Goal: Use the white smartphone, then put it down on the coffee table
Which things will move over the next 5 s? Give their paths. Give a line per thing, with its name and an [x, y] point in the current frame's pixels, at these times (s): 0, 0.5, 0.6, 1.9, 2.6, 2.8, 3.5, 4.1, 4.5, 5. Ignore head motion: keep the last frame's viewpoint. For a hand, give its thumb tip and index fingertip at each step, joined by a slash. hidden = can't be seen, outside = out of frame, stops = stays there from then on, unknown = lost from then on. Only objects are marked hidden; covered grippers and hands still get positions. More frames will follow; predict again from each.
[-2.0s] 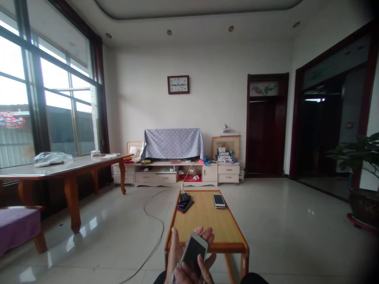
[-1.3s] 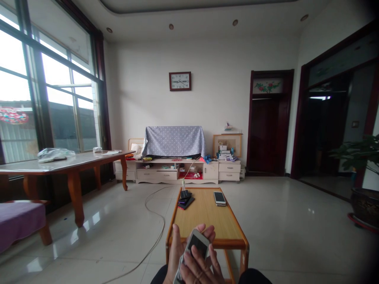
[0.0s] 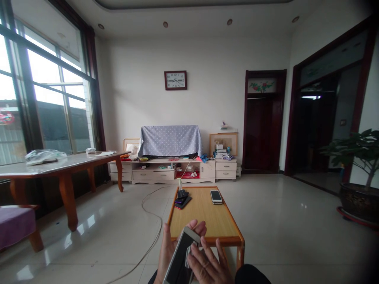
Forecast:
white smartphone: [181, 259] [186, 262] [188, 268] [186, 264] [185, 268] [186, 259] [185, 261] [183, 260] [184, 251] [187, 250]
small white wipe: [189, 255] [191, 249] [188, 245] [189, 254] [187, 237] [167, 279] [181, 264] [192, 247] [192, 247] [199, 232]
left hand: [171, 225]/[197, 221] [174, 223]/[202, 223] [177, 224]/[204, 225] [173, 224]/[200, 221] [175, 225]/[202, 221] [174, 226]/[200, 221] [174, 223]/[201, 222] [171, 222]/[198, 221] [170, 217]/[195, 215] [174, 217]/[198, 214]
right hand: [194, 271]/[188, 258] outside/[191, 250] outside/[189, 249] outside/[185, 261] outside/[183, 244] outside/[170, 279] outside/[181, 267] outside/[189, 254] outside/[191, 253] [198, 276]/[198, 237]

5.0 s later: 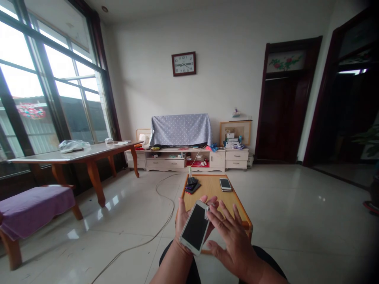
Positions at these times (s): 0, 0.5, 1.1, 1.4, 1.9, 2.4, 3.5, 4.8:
white smartphone: [196, 227] [196, 229] [198, 237] [200, 234] [202, 241] [191, 228] [196, 232] [193, 231]
small white wipe: [207, 213] [197, 236] [202, 224] [191, 245] [204, 214] [192, 246] [181, 240] [189, 242]
left hand: [184, 199]/[206, 197] [182, 200]/[206, 199] [187, 203]/[213, 204] [188, 202]/[212, 203] [195, 205]/[222, 210] [182, 202]/[203, 202] [183, 205]/[208, 204] [180, 203]/[206, 200]
right hand: [206, 249]/[206, 217] [200, 266]/[196, 240] [201, 258]/[200, 228] [198, 265]/[192, 245] [202, 243]/[203, 215] outside/[190, 251] [189, 261]/[182, 241] [193, 264]/[188, 247]

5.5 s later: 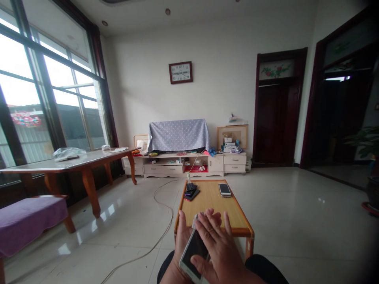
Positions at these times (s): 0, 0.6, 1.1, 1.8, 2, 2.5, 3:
white smartphone: [195, 249] [194, 240] [193, 247] [193, 239] [193, 242] [200, 232] [198, 240]
small white wipe: [196, 221] [180, 262] [198, 233] [193, 257] [204, 226] [186, 246] [193, 234]
right hand: [192, 261]/[194, 225] [190, 279]/[184, 261] [197, 273]/[197, 238] [201, 283]/[194, 258] [206, 263]/[204, 228] outside/[187, 250] [193, 276]/[192, 238]

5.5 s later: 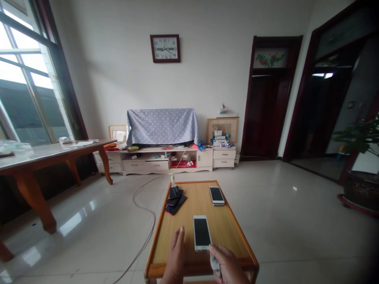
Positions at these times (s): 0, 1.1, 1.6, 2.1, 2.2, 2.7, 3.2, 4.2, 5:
white smartphone: [202, 233] hidden [216, 194] stops
small white wipe: [215, 263] hidden [221, 204] [215, 211] [210, 214] [205, 219] [205, 216] [205, 213] [211, 237]
black smartphone: [174, 192] [174, 192] [174, 192] [174, 192] [174, 192] [174, 192] [174, 192] [174, 191] [195, 230]

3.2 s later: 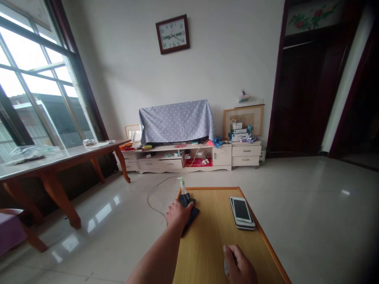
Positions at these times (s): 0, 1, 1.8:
small white wipe: [226, 266] [227, 266] outside
black smartphone: [184, 200] [184, 200] outside
left hand: [192, 202]/[180, 204] [189, 204]/[180, 202] outside
right hand: [225, 247]/[224, 258] [226, 248]/[226, 259] outside

